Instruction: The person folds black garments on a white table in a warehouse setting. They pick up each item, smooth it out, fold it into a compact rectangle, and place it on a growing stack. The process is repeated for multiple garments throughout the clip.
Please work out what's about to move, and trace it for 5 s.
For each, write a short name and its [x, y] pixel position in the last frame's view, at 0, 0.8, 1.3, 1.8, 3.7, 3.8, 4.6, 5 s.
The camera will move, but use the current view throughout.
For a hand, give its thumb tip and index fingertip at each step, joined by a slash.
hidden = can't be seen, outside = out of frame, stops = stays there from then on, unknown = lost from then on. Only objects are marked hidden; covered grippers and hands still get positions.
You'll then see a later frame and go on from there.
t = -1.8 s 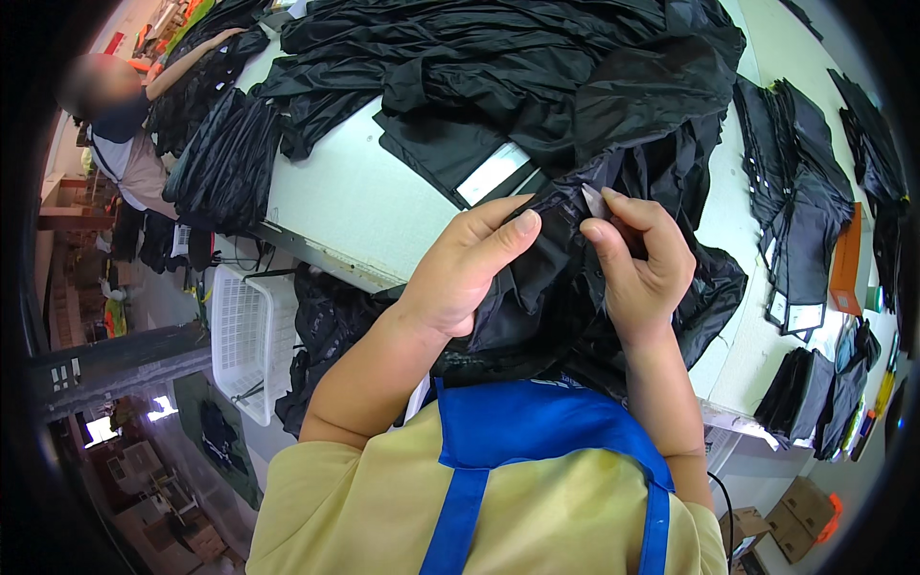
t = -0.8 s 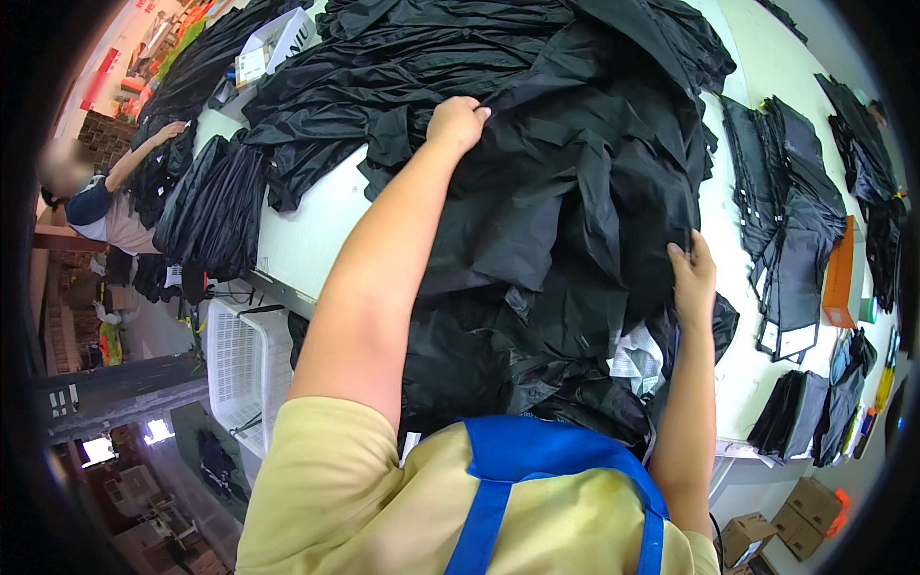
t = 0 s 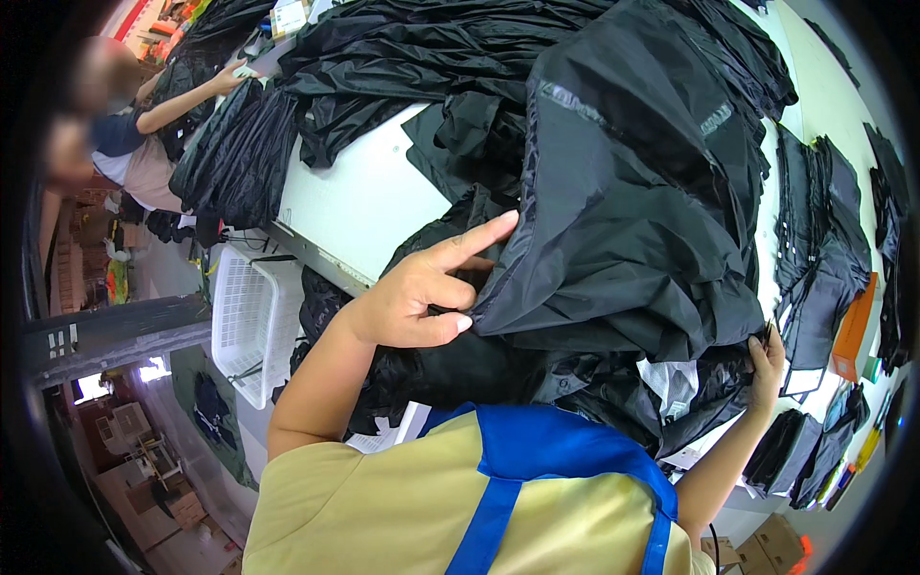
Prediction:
black jacket: [604, 237] [601, 228] [622, 213] [686, 191] [530, 289] [533, 291] [586, 386] [601, 402]
small thread snips: [766, 336] [759, 160] [829, 188] hidden [696, 241] [702, 245] [760, 340] [758, 357]
left hand: [461, 321]/[450, 317] [472, 193]/[474, 184] [526, 125]/[543, 108] outside [358, 341]/[374, 315] [351, 359]/[366, 332] [655, 291]/[672, 275] [662, 361]/[685, 301]
right hand: [752, 338]/[752, 325] [738, 155]/[751, 150] [809, 178]/[811, 174] unknown

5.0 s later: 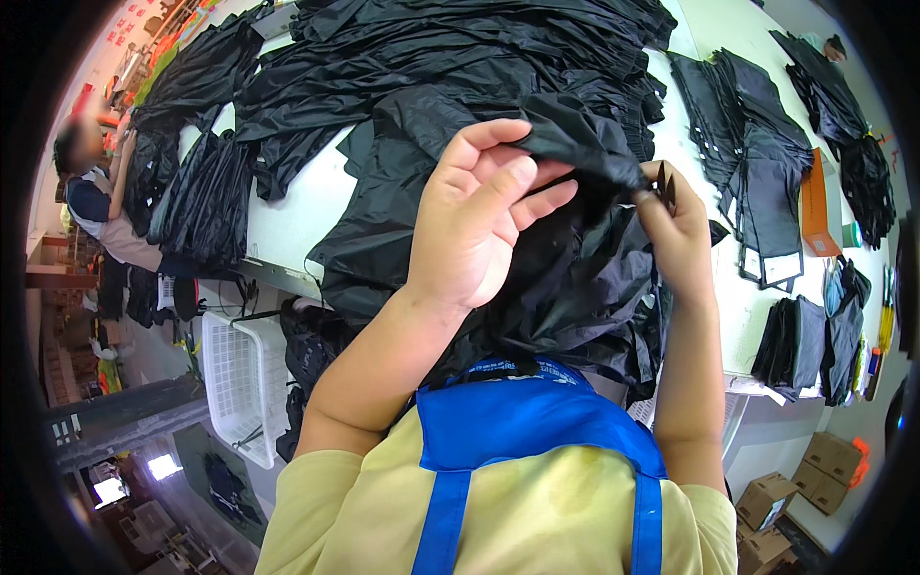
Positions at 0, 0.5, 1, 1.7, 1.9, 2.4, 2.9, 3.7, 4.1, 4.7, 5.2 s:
black jacket: [517, 259] [513, 266] [515, 277] [496, 258] [497, 258] [502, 252] [502, 260] [511, 259] [512, 258] [498, 258] [498, 258]
small thread snips: [666, 188] [654, 253] [666, 249] [637, 257] [651, 251] [628, 254] [608, 257] [680, 223] [658, 273] [631, 257] [601, 271]
left hand: [521, 167]/[518, 122] [514, 203]/[508, 174] [525, 216]/[516, 184] [554, 261]/[539, 199] [540, 253]/[539, 201] [540, 240]/[515, 193] [546, 248]/[532, 200] [522, 244]/[513, 183] [521, 237]/[508, 184] [551, 268]/[512, 193] [550, 258]/[507, 193]
right hand: [638, 199]/[630, 181] [610, 237]/[623, 226] [614, 241]/[618, 233] [599, 247]/[604, 231] [613, 258]/[614, 261] [633, 292]/[626, 265] [603, 272]/[620, 244] [669, 230]/[673, 207] [621, 256]/[629, 236] [598, 256]/[602, 251] [588, 286]/[609, 263]

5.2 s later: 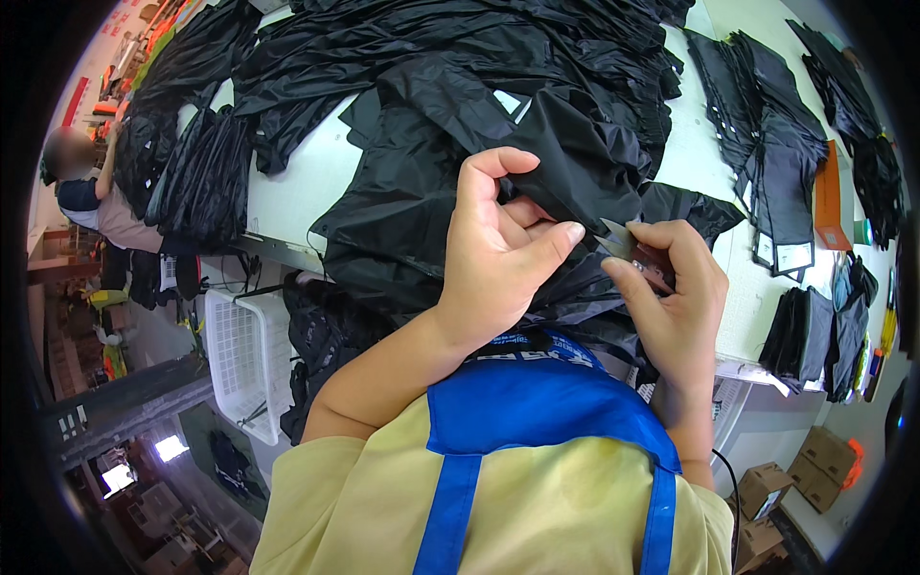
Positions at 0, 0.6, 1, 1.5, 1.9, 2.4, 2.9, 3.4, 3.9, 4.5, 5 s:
black jacket: [517, 230] [517, 234] [519, 238] [515, 231] [515, 232] [521, 240] [524, 238] [528, 232] [548, 231] [542, 227] [519, 237]
small thread snips: [630, 249] [640, 229] [628, 238] [608, 232] [611, 236] [659, 238] [617, 237] [755, 235] [747, 303] stops
left hand: [575, 232]/[529, 158] [542, 201]/[521, 140] [521, 185]/[520, 138] [560, 220]/[516, 146] [560, 224]/[515, 142] [563, 215]/[513, 132] [572, 228]/[514, 131] [571, 229]/[520, 137] [600, 236]/[571, 149] [591, 244]/[561, 141] [564, 269]/[578, 239]
right hand: [613, 264]/[636, 240] [621, 247]/[652, 223] [600, 253]/[632, 223] [565, 227]/[580, 201] [594, 233]/[589, 206] [650, 248]/[647, 202] [602, 260]/[625, 228] [753, 234]/[751, 237] [629, 222]/[637, 206] [754, 283]/[708, 293] [585, 221]/[584, 199]

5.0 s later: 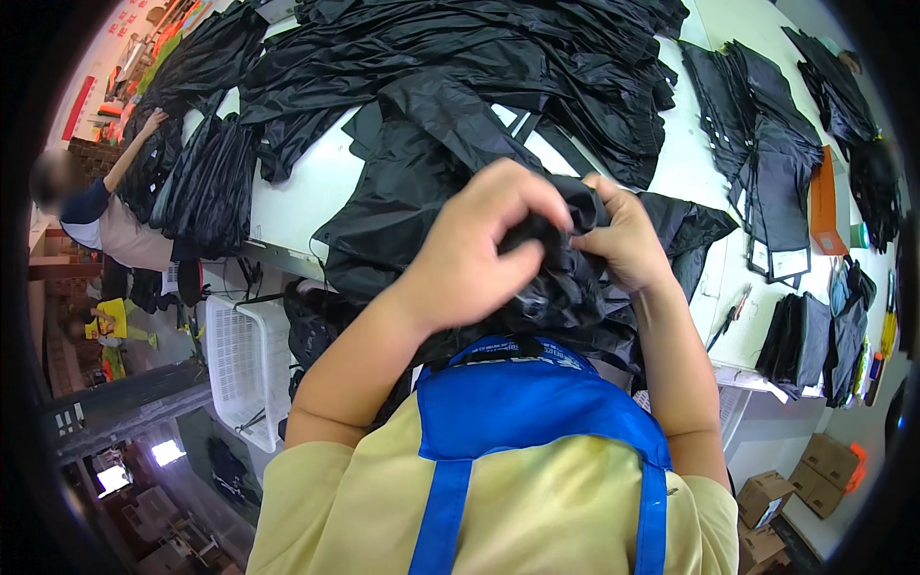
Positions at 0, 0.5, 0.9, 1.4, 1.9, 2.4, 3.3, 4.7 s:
black jacket: [510, 244] [490, 238] [477, 219] [469, 225] [453, 230] [437, 260] [392, 258] [413, 245]
left hand: [552, 274]/[565, 245] [465, 187]/[470, 168] [396, 264]/[383, 204] [346, 238]/[335, 229] [370, 239]/[369, 242] [383, 324]/[365, 319] [379, 280]/[355, 269] [365, 287]/[359, 279]
right hand: [574, 229]/[574, 208] [571, 234]/[583, 222] [633, 123]/[643, 82] [607, 110]/[602, 78] [465, 265]/[458, 258] [373, 201]/[376, 195] [408, 274]/[408, 268] [397, 285]/[399, 275]

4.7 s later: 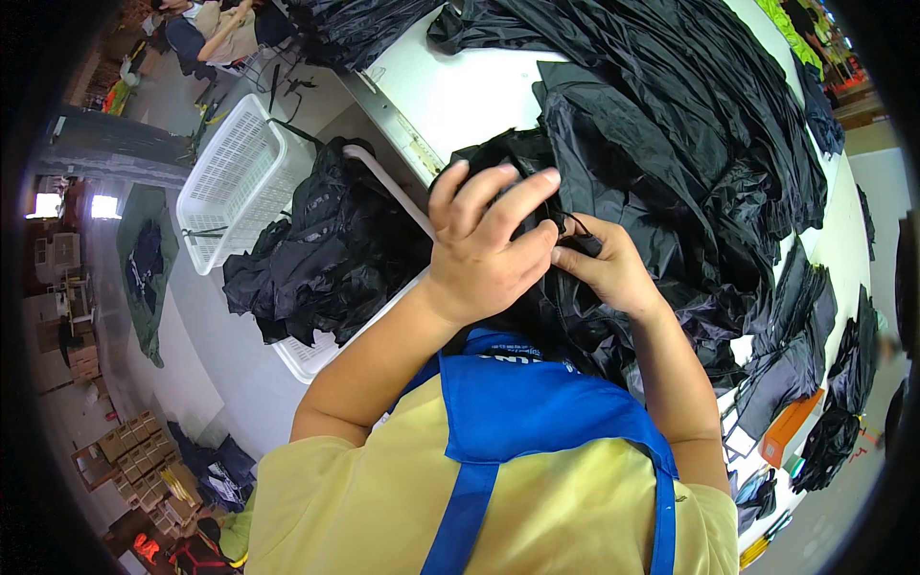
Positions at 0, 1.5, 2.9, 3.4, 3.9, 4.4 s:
black jacket: [611, 244] [598, 248] [661, 277] [626, 256] [627, 256] [616, 245]
left hand: [539, 239]/[546, 230] [560, 257]/[566, 253] [576, 259]/[575, 235] [528, 106]/[489, 113] [557, 92]/[553, 98] [545, 43]/[536, 58]
right hand: [552, 256]/[556, 247] [595, 239]/[605, 232] [592, 263]/[614, 225] [634, 323]/[648, 310] [630, 400]/[634, 389] [628, 427]/[631, 427]

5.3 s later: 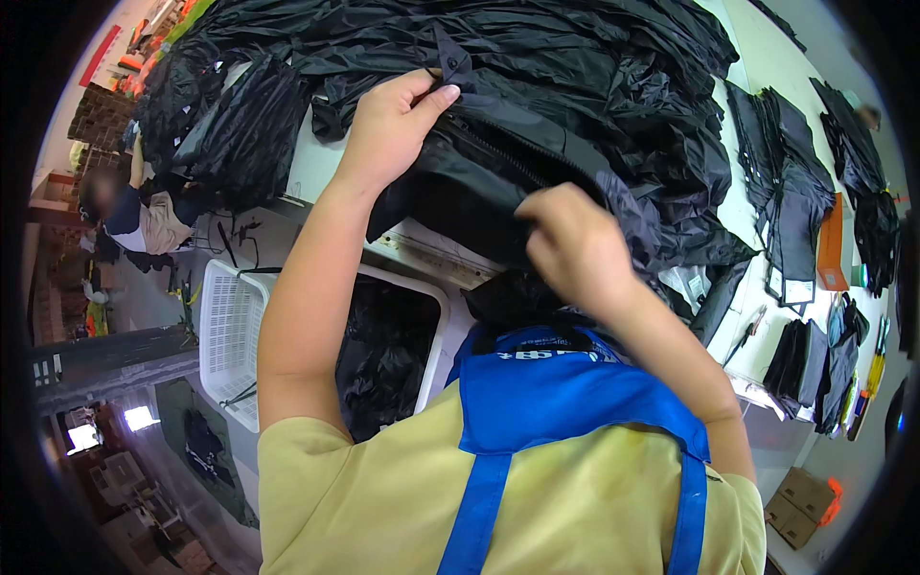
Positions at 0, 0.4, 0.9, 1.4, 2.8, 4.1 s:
black jacket: [546, 172] [581, 198] [578, 158] [588, 223] [557, 238] [570, 231]
left hand: [449, 92]/[448, 93] [519, 102]/[487, 111] outside [471, 170]/[454, 161] [581, 282]/[579, 279] [483, 253]/[478, 239]
right hand: [530, 228]/[530, 209] [516, 143]/[528, 147] [717, 302]/[722, 314] [686, 310]/[704, 284] [685, 303]/[690, 292] [726, 286]/[732, 283]

